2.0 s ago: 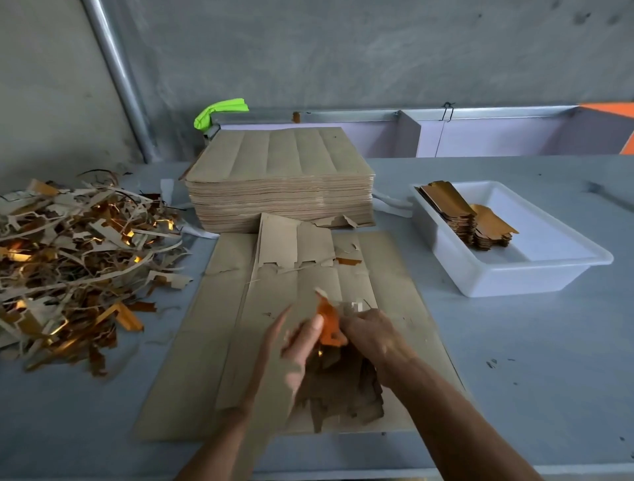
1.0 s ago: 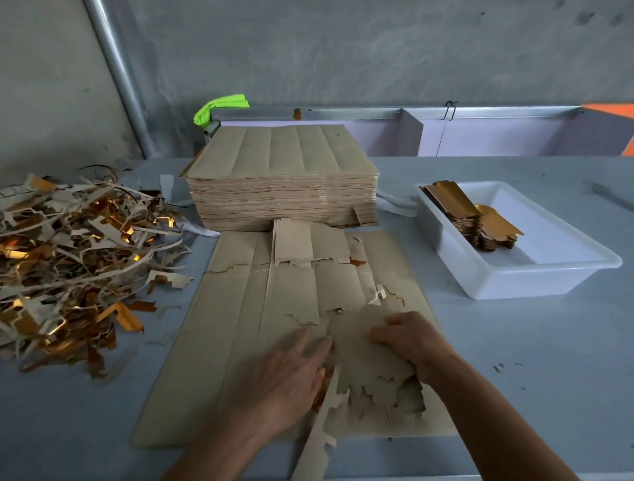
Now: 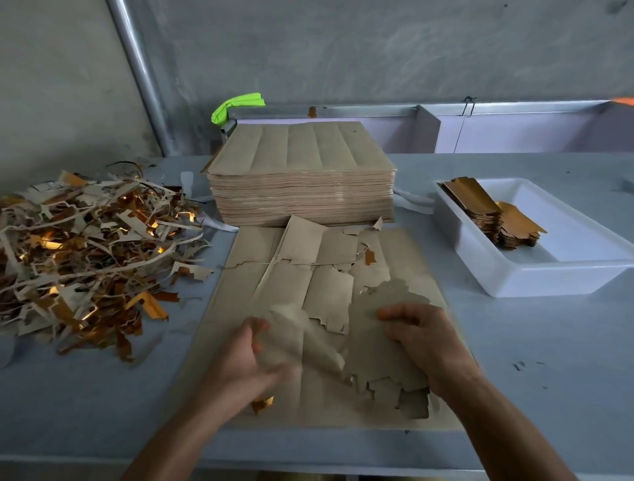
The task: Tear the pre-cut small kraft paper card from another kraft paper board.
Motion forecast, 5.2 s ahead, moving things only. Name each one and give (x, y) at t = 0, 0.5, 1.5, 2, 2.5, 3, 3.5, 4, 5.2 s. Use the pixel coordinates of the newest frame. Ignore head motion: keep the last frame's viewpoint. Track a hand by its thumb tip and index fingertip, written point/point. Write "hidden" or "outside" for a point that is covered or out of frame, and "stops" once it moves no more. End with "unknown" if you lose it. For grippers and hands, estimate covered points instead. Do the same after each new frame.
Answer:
bunch of small kraft cards with gold backs: (388, 345) (372, 356) (349, 362) (339, 377) (339, 371) (425, 312) (364, 317) (362, 314) (371, 298)
pre-cut kraft paper board: (312, 283) (295, 282) (284, 300) (287, 309) (281, 284) (274, 282) (267, 273) (267, 273) (280, 277)
long kraft and gold edge strip: (292, 332) (250, 278) (239, 301) (259, 335) (249, 344) (224, 353) (177, 316) stops
left hand: (296, 365)/(274, 330) (239, 273)/(253, 280) (228, 292)/(237, 310) (285, 334)/(279, 336) (260, 306)/(263, 315) (237, 310)/(237, 316) (310, 272)/(293, 250) (337, 293)/(349, 292) (312, 328)/(308, 292)
right hand: (381, 320)/(374, 311) (360, 330)/(351, 324) (325, 335)/(327, 335) (325, 343)/(329, 347) (344, 328)/(348, 343) (439, 304)/(442, 304) (382, 306)/(378, 288) (355, 294)/(363, 278) (360, 292)/(368, 285)

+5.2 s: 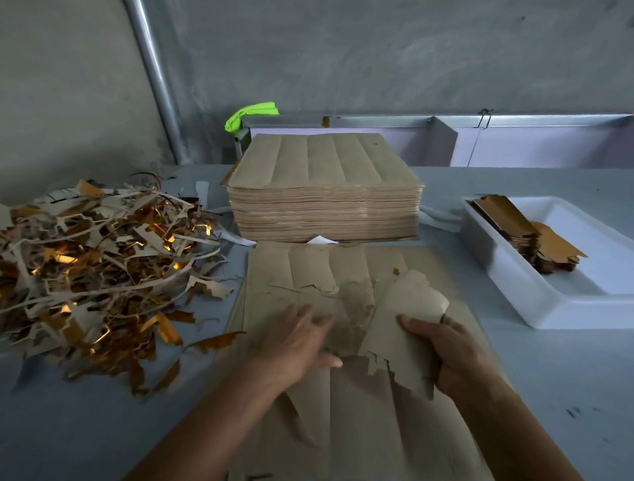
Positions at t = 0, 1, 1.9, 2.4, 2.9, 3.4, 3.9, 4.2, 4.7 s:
bunch of small kraft cards with gold backs: (406, 329) (400, 323) (477, 302) (461, 292) (445, 302) (447, 310) (422, 315) (407, 305) (388, 290)
pre-cut kraft paper board: (307, 303) (316, 282) (332, 297) (332, 295) (332, 295) (332, 295) (345, 281) (348, 264) (347, 280)
left hand: (338, 357)/(333, 316) (346, 309)/(341, 319) (344, 340)/(348, 312) (402, 314)/(384, 283) (387, 328)/(394, 343) (296, 279)/(288, 273) (350, 270)/(346, 270) (333, 244)/(329, 254) (349, 281)/(355, 286)
right hand: (395, 323)/(402, 313) (383, 266)/(384, 289) (473, 293)/(481, 294) (459, 286)/(456, 292) (464, 287)/(463, 296) (452, 306)/(457, 310) (430, 300)/(423, 284) (400, 281)/(394, 283) (376, 249)/(384, 268)

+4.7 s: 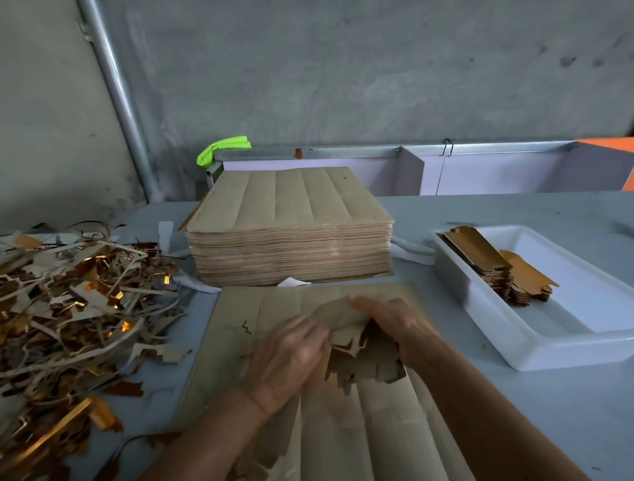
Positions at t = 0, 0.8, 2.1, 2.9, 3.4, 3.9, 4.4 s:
bunch of small kraft cards with gold backs: (362, 342) (457, 328) (370, 347) (412, 336) (467, 335) (422, 352) (390, 365)
pre-cut kraft paper board: (307, 352) (283, 368) (300, 336) (236, 347) (255, 359) (292, 402) (283, 396)
left hand: (318, 336)/(325, 341) (271, 338)/(283, 345) (297, 297)/(296, 296) (223, 271)/(234, 292) (229, 271)/(248, 279) (266, 362)/(296, 383) (294, 370)/(272, 344)
right hand: (345, 296)/(357, 315) (459, 311)/(464, 322) (369, 317)/(361, 326) (414, 312)/(411, 315) (482, 322)/(467, 299) (432, 328)/(418, 314) (394, 343)/(379, 334)

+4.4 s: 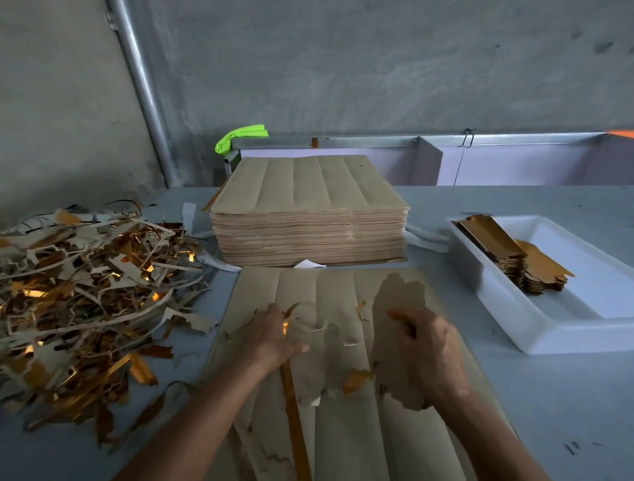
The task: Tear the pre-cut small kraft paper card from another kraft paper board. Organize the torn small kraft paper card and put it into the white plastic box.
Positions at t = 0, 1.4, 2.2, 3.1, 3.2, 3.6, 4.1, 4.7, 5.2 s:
bunch of small kraft cards with gold backs: (401, 339) (374, 366) (401, 380) (413, 369) (414, 372) (412, 359) (381, 353) (375, 353) (377, 356)
pre-cut kraft paper board: (302, 357) (287, 351) (291, 351) (263, 343) (258, 347) (170, 323) (240, 343) stops
left hand: (310, 343)/(289, 319) (268, 365)/(273, 352) (254, 359)/(267, 330) (236, 434)/(265, 351) (233, 410)/(249, 368) (160, 225)/(154, 213) (346, 324)/(308, 317) (375, 376)/(365, 335) (351, 365)/(355, 342)
right hand: (405, 319)/(392, 311) (374, 336)/(362, 327) (388, 352)/(389, 363) (416, 353)/(411, 352) (418, 357)/(411, 356) (413, 347)/(414, 336) (388, 351)/(389, 317) (371, 380)/(377, 338) (395, 376)/(403, 324)

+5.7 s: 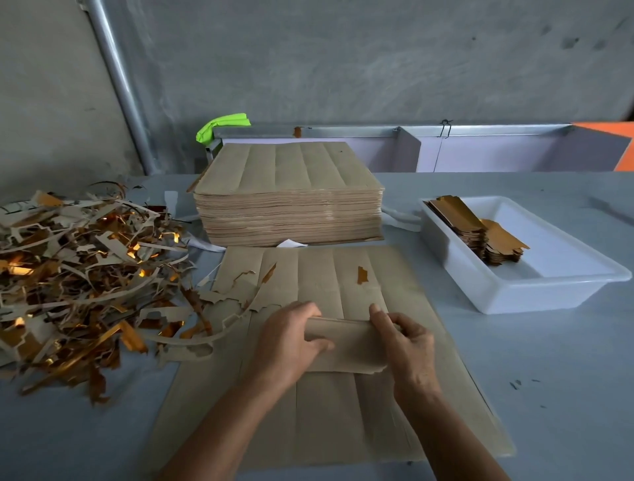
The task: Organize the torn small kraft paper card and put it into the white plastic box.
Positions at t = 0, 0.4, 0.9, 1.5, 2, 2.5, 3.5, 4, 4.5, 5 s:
bunch of small kraft cards with gold backs: (345, 344) (344, 345) (332, 312) (348, 315) (330, 295) (349, 317) (411, 259) (519, 220) (517, 226) (499, 228)
left hand: (337, 339)/(322, 317) (337, 350)/(322, 304) (312, 328)/(304, 310) (326, 327)/(322, 303) (330, 303)/(339, 307) (341, 300)/(346, 289) (398, 256)/(409, 256) (513, 232)/(498, 213) (512, 247)/(520, 240) (507, 243)/(519, 242)
right hand: (371, 306)/(365, 323) (377, 304)/(368, 324) (389, 302)/(386, 298) (348, 328)/(346, 311) (329, 348)/(331, 321) (370, 304)/(358, 315) (438, 270)/(438, 256) (542, 235)/(549, 221) (545, 237)/(540, 223) (525, 243)/(521, 240)

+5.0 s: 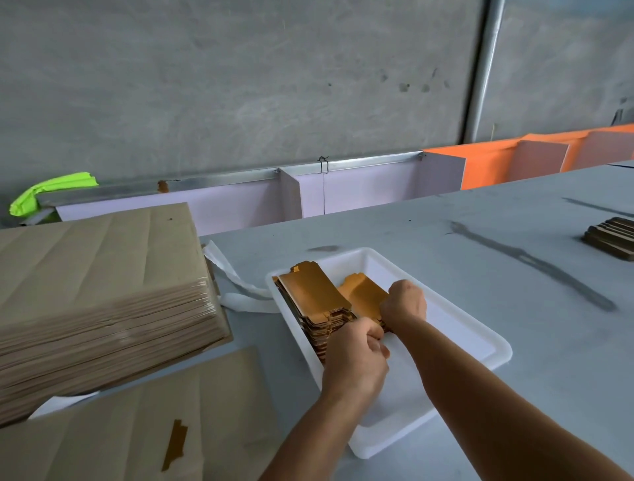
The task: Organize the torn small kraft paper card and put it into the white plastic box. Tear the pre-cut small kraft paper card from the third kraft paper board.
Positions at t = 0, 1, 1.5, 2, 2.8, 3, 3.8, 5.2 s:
left hand: (369, 333)/(383, 326) (352, 327)/(380, 323) (317, 357)/(347, 354) outside outside outside outside outside
right hand: (397, 308)/(392, 306) (386, 323)/(386, 315) (406, 307)/(399, 311) (194, 473)/outside (142, 472)/(145, 442) (156, 466)/(155, 469) outside outside

